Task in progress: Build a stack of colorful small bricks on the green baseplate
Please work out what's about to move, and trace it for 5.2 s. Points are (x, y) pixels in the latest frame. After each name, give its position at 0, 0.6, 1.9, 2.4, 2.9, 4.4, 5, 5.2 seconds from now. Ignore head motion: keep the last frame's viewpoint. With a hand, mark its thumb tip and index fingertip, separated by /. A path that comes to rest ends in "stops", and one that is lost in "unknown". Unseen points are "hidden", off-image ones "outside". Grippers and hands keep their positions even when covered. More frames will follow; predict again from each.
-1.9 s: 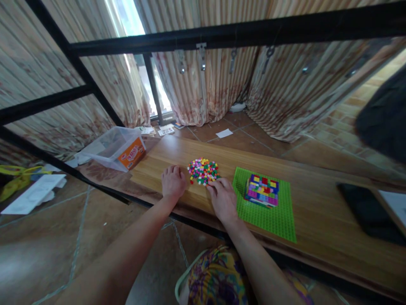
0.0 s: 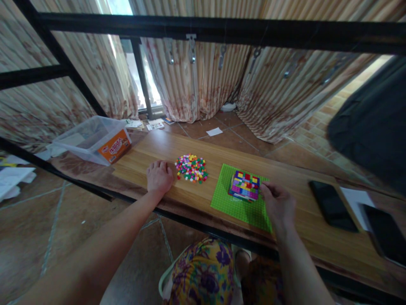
small pink brick: hidden hidden hidden (207, 177) (206, 179) hidden (216, 176) (260, 180)
right hand: (261, 185)/(260, 184) (255, 182)/(258, 182) (206, 181)/(200, 181) (209, 181)/(205, 178) (208, 181)/(204, 179) (192, 182)/(188, 183) (220, 180)/(214, 179) (261, 183)/(256, 181)

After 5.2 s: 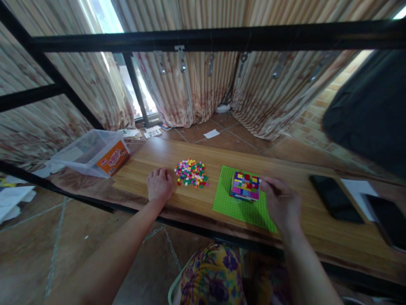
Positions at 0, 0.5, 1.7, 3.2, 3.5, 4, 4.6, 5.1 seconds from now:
right hand: (261, 183)/(256, 181) (262, 187)/(259, 184) (257, 183)/(255, 182) (256, 185)/(258, 183) (255, 184)/(256, 183) (260, 183)/(257, 181) (213, 194)/(214, 178) (202, 186)/(199, 181)

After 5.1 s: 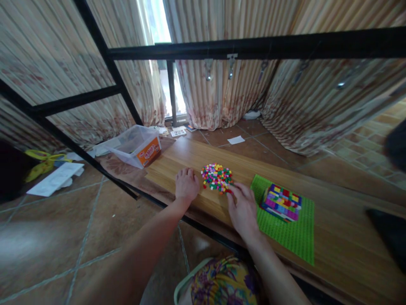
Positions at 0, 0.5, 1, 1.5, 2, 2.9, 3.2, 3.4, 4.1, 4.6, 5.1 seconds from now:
small green brick: hidden hidden hidden hidden (217, 188) (242, 197) (236, 193) (232, 190) (234, 191) (297, 206) (294, 203)
right hand: (229, 192)/(227, 186) (215, 190)/(214, 187) (217, 191)/(217, 186) (218, 190)/(219, 188) (219, 189)/(216, 188) (240, 197)/(239, 196) (236, 195)/(233, 193) (234, 194)/(229, 191) (236, 193)/(232, 192) (299, 209)/(291, 205) (298, 204)/(291, 205)

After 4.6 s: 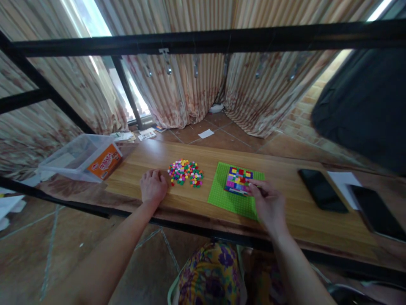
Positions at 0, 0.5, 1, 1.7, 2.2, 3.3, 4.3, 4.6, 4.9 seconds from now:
right hand: (249, 185)/(245, 183) (249, 181)/(246, 183) (251, 182)/(248, 181) (248, 177)/(249, 174) (253, 176)/(257, 172) (197, 189)/(196, 192) (257, 180)/(254, 181) (253, 180)/(250, 181) (249, 181)/(248, 181)

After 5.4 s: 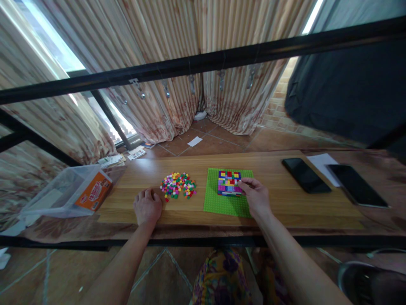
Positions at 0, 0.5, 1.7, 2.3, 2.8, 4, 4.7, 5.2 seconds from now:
small red brick: hidden hidden hidden (234, 181) (243, 182) (240, 182) hidden hidden
right hand: (237, 181)/(241, 181) (252, 176)/(252, 180) (194, 195)/(192, 199) (236, 185)/(233, 184) (242, 183)/(240, 182) (240, 181)/(242, 180) (232, 186)/(231, 184) (223, 192)/(219, 192)

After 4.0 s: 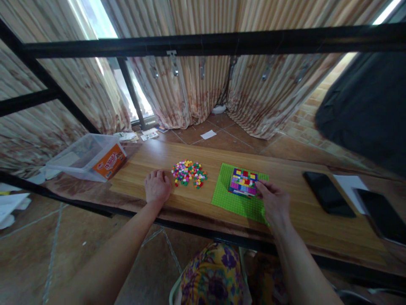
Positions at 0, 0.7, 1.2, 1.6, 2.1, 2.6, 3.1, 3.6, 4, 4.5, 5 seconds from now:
small dark green brick: hidden hidden hidden hidden hidden hidden (195, 175) (270, 178) (259, 183) (244, 182) (238, 181)
right hand: (256, 182)/(257, 182) (248, 185)/(246, 182) (235, 189)/(231, 188) (219, 193)/(216, 192) (184, 187)/(184, 185) (185, 186)/(186, 187) (198, 177)/(194, 175) (269, 179)/(269, 176) (261, 183)/(257, 184) (247, 182)/(242, 184) (240, 181)/(235, 184)

